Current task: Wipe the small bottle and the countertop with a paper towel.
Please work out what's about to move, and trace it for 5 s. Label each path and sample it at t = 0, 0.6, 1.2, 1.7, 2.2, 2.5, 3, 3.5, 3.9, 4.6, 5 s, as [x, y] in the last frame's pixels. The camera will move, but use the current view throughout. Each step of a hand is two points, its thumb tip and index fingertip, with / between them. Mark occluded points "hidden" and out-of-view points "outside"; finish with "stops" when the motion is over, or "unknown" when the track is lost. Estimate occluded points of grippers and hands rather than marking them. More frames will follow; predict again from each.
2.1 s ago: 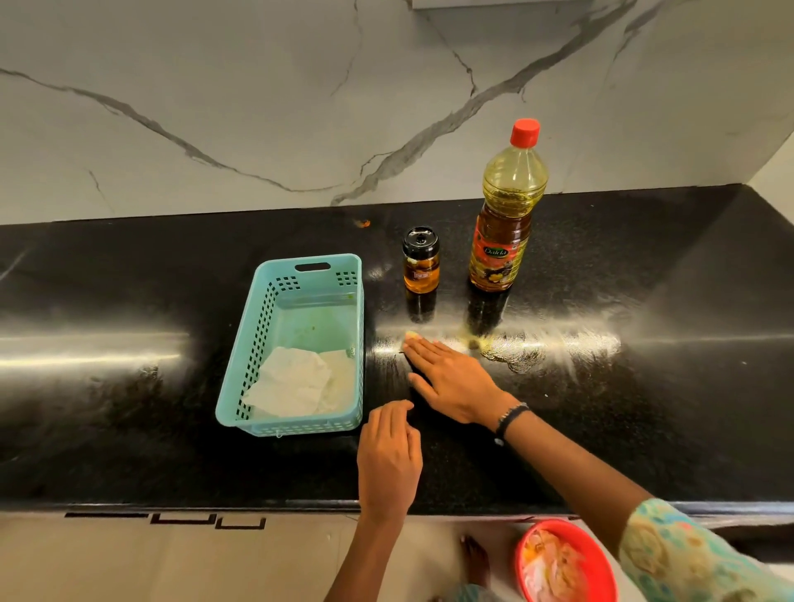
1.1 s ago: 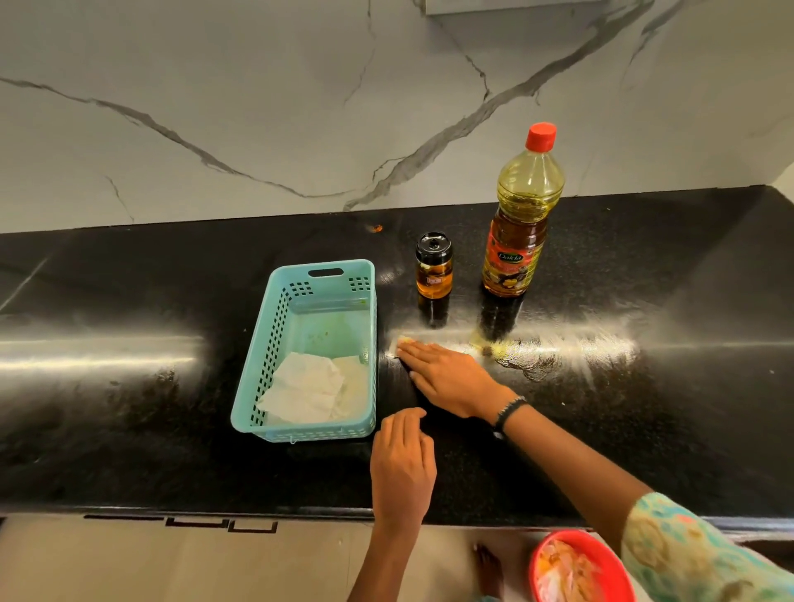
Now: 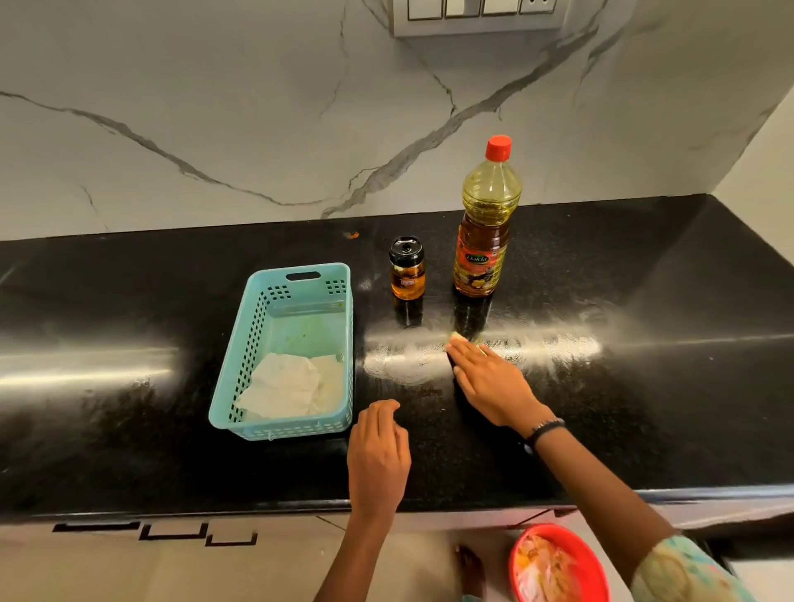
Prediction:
crumpled paper towel: [455, 339] [472, 329] [490, 334] [504, 344] [520, 371] [539, 421] [550, 452] [532, 471] [483, 478] [501, 409] [497, 408]
left hand: [396, 421]/[401, 407] [396, 422]/[402, 409] [399, 422]/[404, 410] [398, 423]/[404, 411] [398, 424]/[403, 411] [396, 424]/[402, 412] [395, 422]/[400, 412] [394, 423]/[400, 413] [392, 424]/[398, 413] [373, 432]/[383, 422] [375, 433]/[383, 424]
right hand: [456, 364]/[448, 337] [464, 350]/[466, 323] [476, 359]/[484, 331] [486, 372]/[497, 341] [504, 406]/[509, 364] [538, 463]/[533, 430] [553, 512]/[545, 461] [537, 533]/[529, 481] [486, 550]/[478, 492] [486, 452]/[491, 408] [487, 453]/[488, 409]

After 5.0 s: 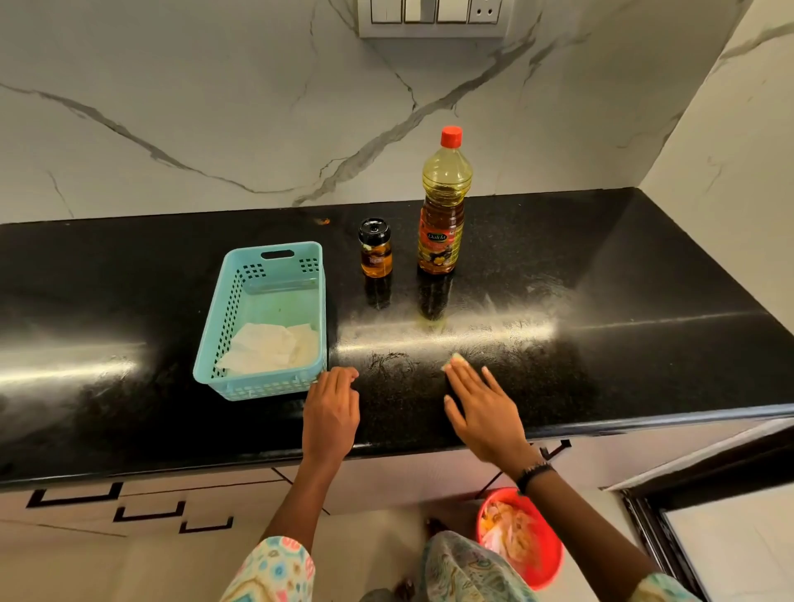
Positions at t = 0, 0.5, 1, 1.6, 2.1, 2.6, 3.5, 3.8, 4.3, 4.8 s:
crumpled paper towel: [454, 361] [434, 353] [416, 357] [392, 342] [371, 341] [374, 343] [364, 370] [371, 420] stops
left hand: [348, 386]/[355, 380] [348, 385]/[355, 379] [348, 385]/[355, 379] [344, 384]/[353, 380] [344, 384]/[352, 380] [342, 383]/[351, 379] [341, 386]/[348, 382] [330, 397]/[338, 390] stops
right hand: [445, 397]/[447, 365] [431, 383]/[431, 351] [419, 392]/[412, 361] [393, 373]/[387, 344] [375, 372]/[365, 345] [376, 373]/[368, 346] [356, 408]/[355, 373] [382, 468]/[372, 432] [374, 471]/[370, 438] [379, 477]/[375, 440]

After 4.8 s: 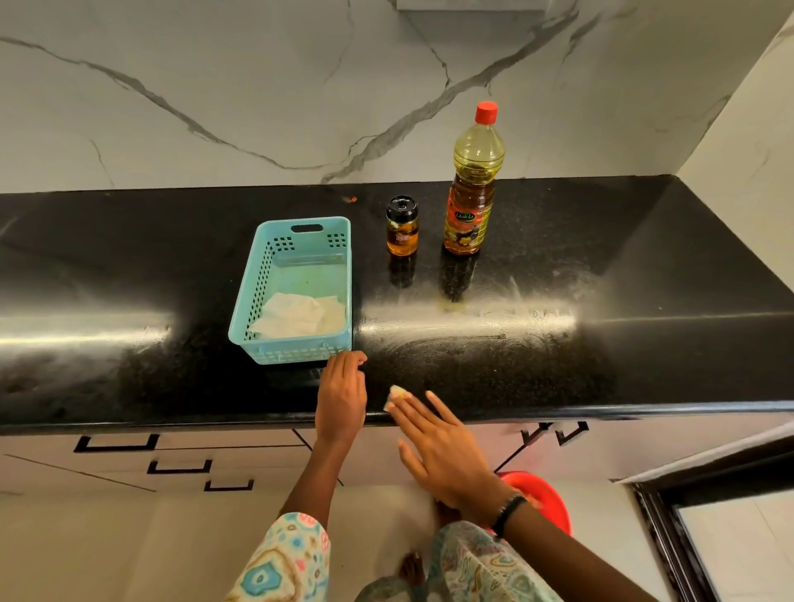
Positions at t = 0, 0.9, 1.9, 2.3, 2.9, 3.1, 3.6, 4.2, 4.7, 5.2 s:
crumpled paper towel: [396, 395] [461, 379] [536, 358] [516, 301] [494, 248] [494, 235] [442, 245] [467, 245] [488, 245] [440, 251]
large oil bottle with red cap: [473, 185] [473, 185] [473, 185] [473, 185] [473, 180] [461, 171] [459, 152] [459, 152] [468, 173] [472, 178]
left hand: [355, 368]/[364, 361] [356, 367]/[365, 362] [401, 340]/[406, 336] [455, 246]/[451, 230] [503, 167]/[463, 162] [490, 151]/[452, 152] [487, 133]/[448, 136] [489, 132]/[451, 135] [500, 153]/[463, 152] [457, 184]/[401, 159]
right hand: [400, 442]/[397, 408] [458, 425]/[459, 391] [520, 395]/[526, 366] [500, 328]/[509, 313] [480, 267]/[486, 258] [482, 252]/[484, 239] [444, 267]/[438, 253] [437, 254]/[434, 244] [481, 269]/[482, 255] [439, 275]/[436, 264]

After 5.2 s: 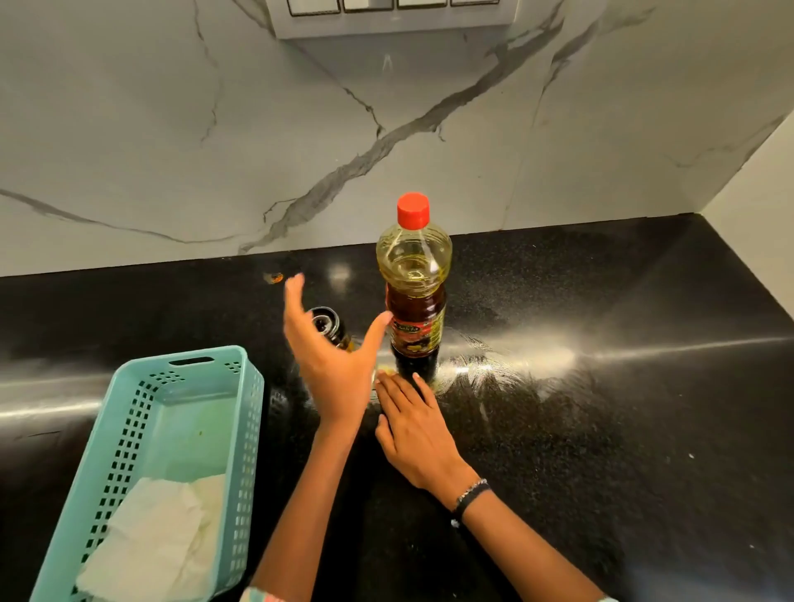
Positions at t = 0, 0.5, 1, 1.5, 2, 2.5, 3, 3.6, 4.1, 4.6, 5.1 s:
crumpled paper towel: [383, 374] [372, 345] [366, 358] [360, 370] [350, 423] [284, 416] [302, 463] [373, 445] [346, 491] [342, 514] [399, 523]
small bottle with black lid: [331, 335] [322, 332] [300, 315] [319, 334] [325, 338] stops
left hand: [387, 315]/[299, 283] [351, 326]/[319, 325] [323, 300]/[291, 300] [348, 327]/[316, 324] [350, 357]/[294, 336] [301, 555]/[287, 540] outside/[281, 586] outside outside outside outside
right hand: [379, 419]/[381, 387] [363, 393]/[374, 368] [315, 421]/[305, 388] [347, 422]/[360, 389] [350, 479]/[347, 435] [288, 460]/[280, 415] [308, 514]/[304, 457] [354, 490]/[365, 439] [343, 540]/[344, 472] [328, 565]/[336, 496] [396, 585]/[397, 520]

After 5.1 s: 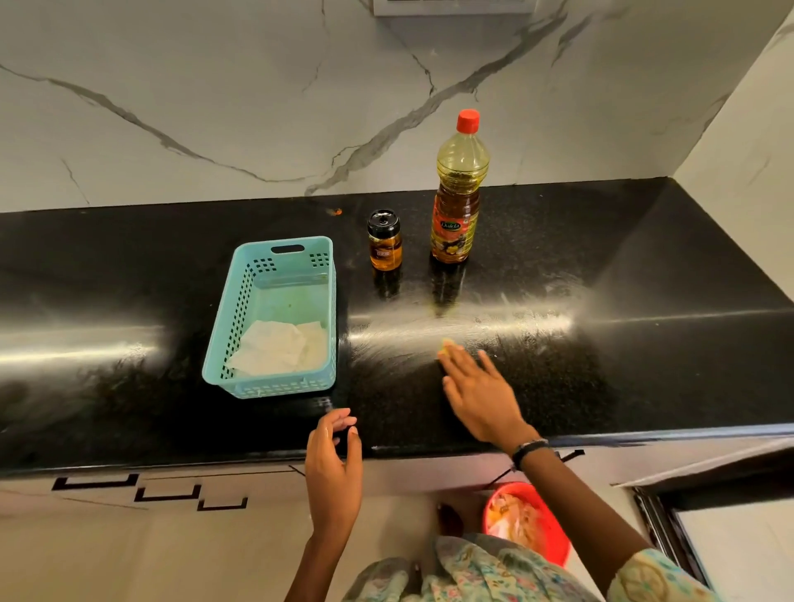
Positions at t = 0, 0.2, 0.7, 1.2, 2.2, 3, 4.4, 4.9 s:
crumpled paper towel: [447, 348] [479, 360] [383, 412] [434, 416] [499, 350] [477, 428] [630, 531] hidden
left hand: [352, 431]/[351, 411] [350, 435]/[348, 415] [347, 438]/[344, 418] [348, 444]/[344, 423] [349, 458]/[348, 438] [411, 469]/[414, 452] [598, 511]/[605, 512] [574, 503]/[574, 501]
right hand: [447, 379]/[443, 354] [474, 394]/[473, 360] [397, 456]/[386, 425] [435, 464]/[432, 429] [488, 375]/[495, 348] [486, 461]/[474, 448] [634, 529]/[626, 524] [648, 542]/[637, 517]

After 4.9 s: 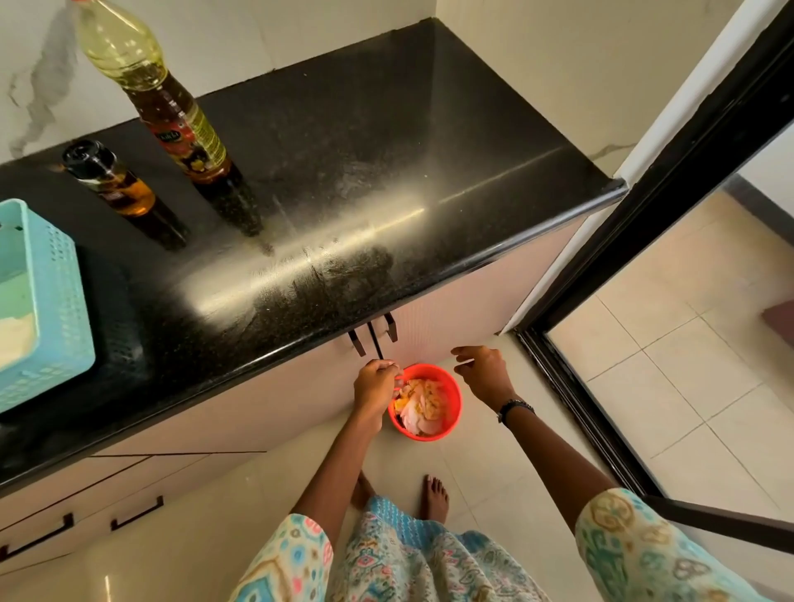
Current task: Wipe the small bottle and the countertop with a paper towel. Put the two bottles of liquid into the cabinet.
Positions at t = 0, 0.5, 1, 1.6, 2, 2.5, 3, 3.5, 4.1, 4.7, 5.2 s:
left hand: [393, 368]/[397, 365] [373, 347]/[380, 344] [179, 86]/[189, 64] unknown
right hand: [464, 371]/[455, 355] [439, 339]/[438, 320] [302, 96]/[287, 46] unknown

